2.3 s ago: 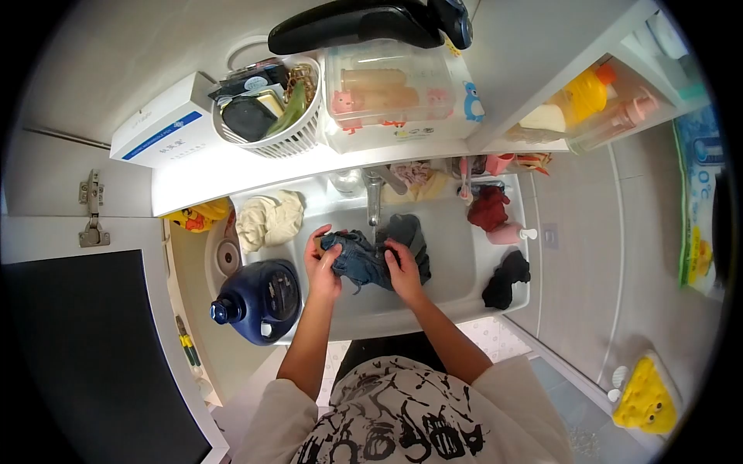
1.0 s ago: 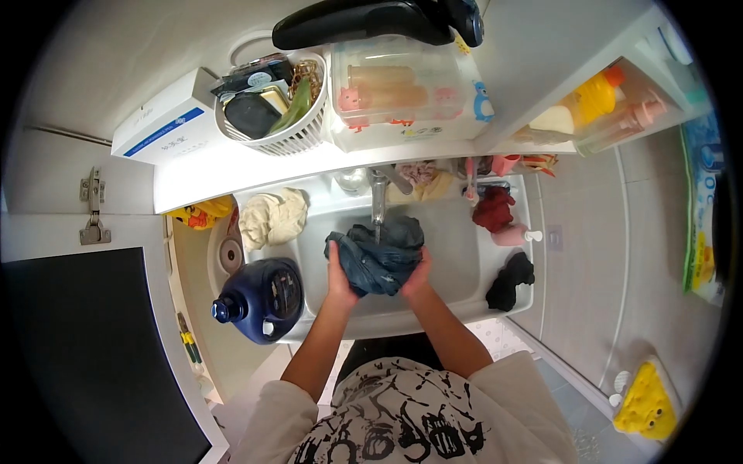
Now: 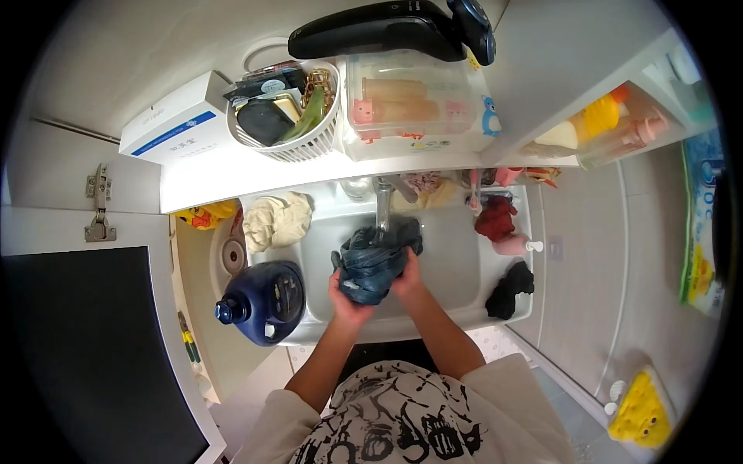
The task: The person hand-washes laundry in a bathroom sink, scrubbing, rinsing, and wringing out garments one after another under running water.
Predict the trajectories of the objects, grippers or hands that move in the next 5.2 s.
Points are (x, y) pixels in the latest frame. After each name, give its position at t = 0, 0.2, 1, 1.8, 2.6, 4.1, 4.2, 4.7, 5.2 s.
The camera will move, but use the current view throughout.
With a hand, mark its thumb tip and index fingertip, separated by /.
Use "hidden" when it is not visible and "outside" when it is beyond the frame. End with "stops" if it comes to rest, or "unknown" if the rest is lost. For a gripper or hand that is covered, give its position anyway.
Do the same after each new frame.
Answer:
dark blue-gray garment: (373, 269) (369, 270) (372, 254) (373, 291) (378, 285) (372, 284) (373, 284) (388, 268) (378, 261)
left hand: (339, 268)/(363, 255) (330, 267)/(350, 259) (382, 259)/(379, 249) (399, 284)/(389, 269) (380, 302)/(387, 281) (388, 286)/(384, 272) (385, 285)/(380, 270) (367, 248)/(385, 247) (361, 269)/(380, 264)
right hand: (407, 241)/(385, 236) (407, 244)/(389, 238) (363, 282)/(375, 256) (369, 246)/(379, 238) (377, 265)/(367, 249) (370, 265)/(385, 246) (370, 262)/(385, 242) (392, 283)/(408, 249) (393, 292)/(395, 258)

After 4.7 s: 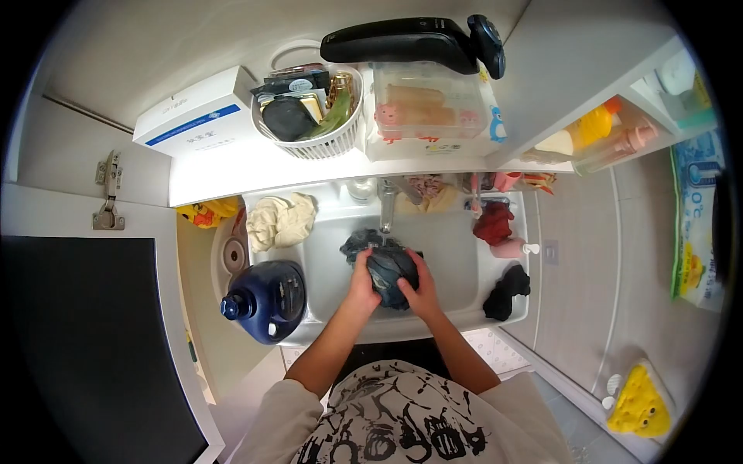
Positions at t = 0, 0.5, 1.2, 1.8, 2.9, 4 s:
dark blue-gray garment: (388, 270) (377, 264) (413, 257) stops
cream garment: (281, 220) (281, 220) (281, 220) (279, 222) (374, 253) (387, 280)
left hand: (371, 248)/(388, 248) (362, 270)/(381, 266) (367, 271)/(378, 263) (366, 274)/(381, 271) (383, 280)/(377, 263) (393, 248)/(388, 247)
right hand: (395, 282)/(410, 250) (393, 293)/(396, 260) (350, 275)/(340, 256) (309, 235)/(302, 221) (408, 247)/(389, 243) (397, 250)/(385, 250)

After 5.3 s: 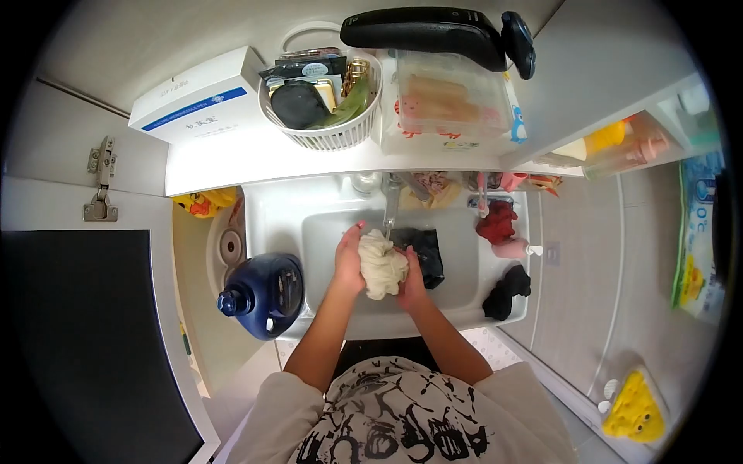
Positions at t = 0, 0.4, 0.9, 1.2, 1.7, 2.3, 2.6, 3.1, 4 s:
left hand: (359, 229)/(369, 226) (394, 245)/(390, 237) (354, 243)/(373, 246) (363, 250)/(389, 254) (374, 254)/(380, 258) (382, 268)/(368, 253) (370, 266)/(366, 251) (365, 241)/(373, 233) (365, 267)/(349, 241)
right hand: (409, 246)/(386, 245) (401, 247)/(386, 244) (393, 262)/(396, 256) (377, 288)/(375, 268) (388, 253)/(391, 237) (421, 229)/(410, 234) (431, 232)/(436, 235) (404, 255)/(398, 229) (420, 256)/(424, 242)

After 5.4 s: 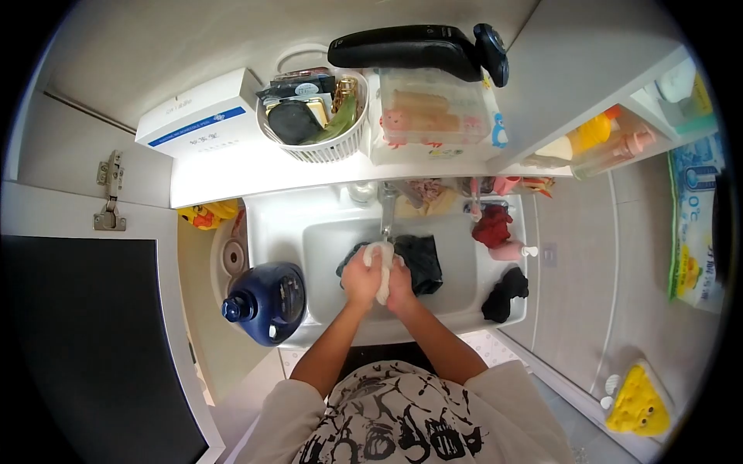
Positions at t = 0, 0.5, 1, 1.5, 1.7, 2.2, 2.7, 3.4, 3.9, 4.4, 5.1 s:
left hand: (379, 251)/(369, 246) (413, 291)/(406, 258) (368, 244)/(377, 246) (401, 273)/(394, 251) (398, 261)/(389, 253) (372, 246)/(377, 242) (376, 238)/(372, 247) (389, 246)/(384, 247) (354, 239)/(371, 238) (371, 259)/(391, 247) (367, 259)/(384, 252)
right hand: (392, 256)/(381, 252) (404, 253)/(377, 254) (392, 259)/(390, 259) (402, 248)/(382, 248) (392, 254)/(377, 253) (398, 252)/(379, 253) (395, 257)/(386, 261) (399, 253)/(381, 257) (393, 262)/(394, 261) (392, 298)/(391, 286) (390, 268)/(402, 239)

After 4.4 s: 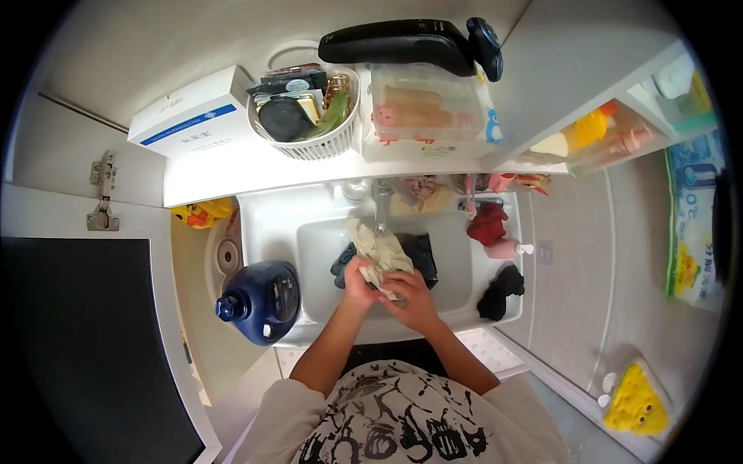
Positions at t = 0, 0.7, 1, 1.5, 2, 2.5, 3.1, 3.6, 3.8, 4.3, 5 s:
cream garment: (381, 253) (378, 267) (378, 265) (382, 264) (374, 272) (367, 266) (381, 276) (381, 269) (383, 267) (388, 280) (381, 274)
left hand: (365, 257)/(385, 245) (361, 257)/(378, 250) (368, 251)/(376, 258) (375, 271)/(367, 244) (361, 259)/(369, 258) (344, 246)/(363, 242) (355, 285)/(353, 265) (351, 259)/(365, 252) (395, 268)/(387, 251) (389, 266)/(384, 255) (397, 259)/(392, 255)
right hand: (387, 297)/(385, 284) (385, 267)/(396, 237) (402, 254)/(405, 243) (380, 264)/(384, 258) (402, 274)/(404, 255) (378, 284)/(380, 269) (403, 250)/(391, 251) (413, 248)/(397, 246) (399, 247)/(377, 252) (388, 259)/(376, 256) (374, 268)/(375, 261)

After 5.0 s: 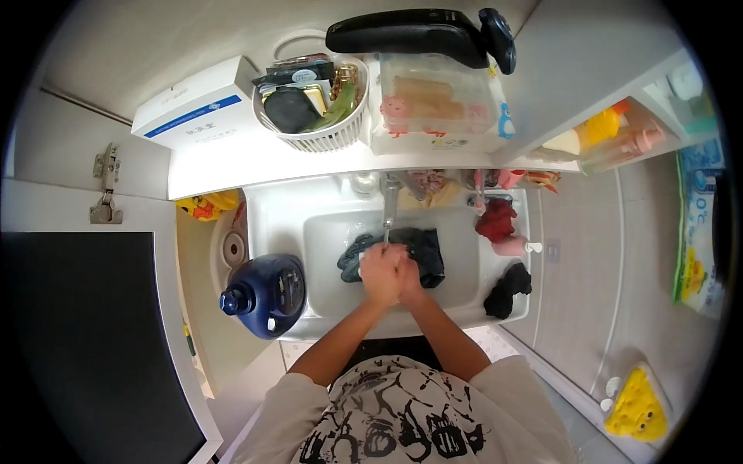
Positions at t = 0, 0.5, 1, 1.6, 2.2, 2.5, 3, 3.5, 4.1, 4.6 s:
cream garment: (388, 269) (374, 266) (381, 271) (394, 263) (387, 263) (387, 266) (388, 264) (382, 262) stops
left hand: (404, 254)/(399, 250) (370, 247)/(376, 244) (353, 247)/(359, 237) (390, 237)/(380, 238) (396, 251)/(388, 243) (383, 233)/(376, 240) (372, 243)/(375, 236) (365, 243)/(376, 250) (387, 264)/(375, 248) (390, 279)/(378, 257)
right hand: (381, 263)/(382, 256) (374, 276)/(381, 257) (405, 247)/(380, 245) (389, 245)/(377, 239) (400, 242)/(379, 244) (400, 243)/(392, 257) (402, 247)/(399, 243) (389, 243)/(392, 241) (403, 256)/(413, 235) (416, 228)/(413, 194)

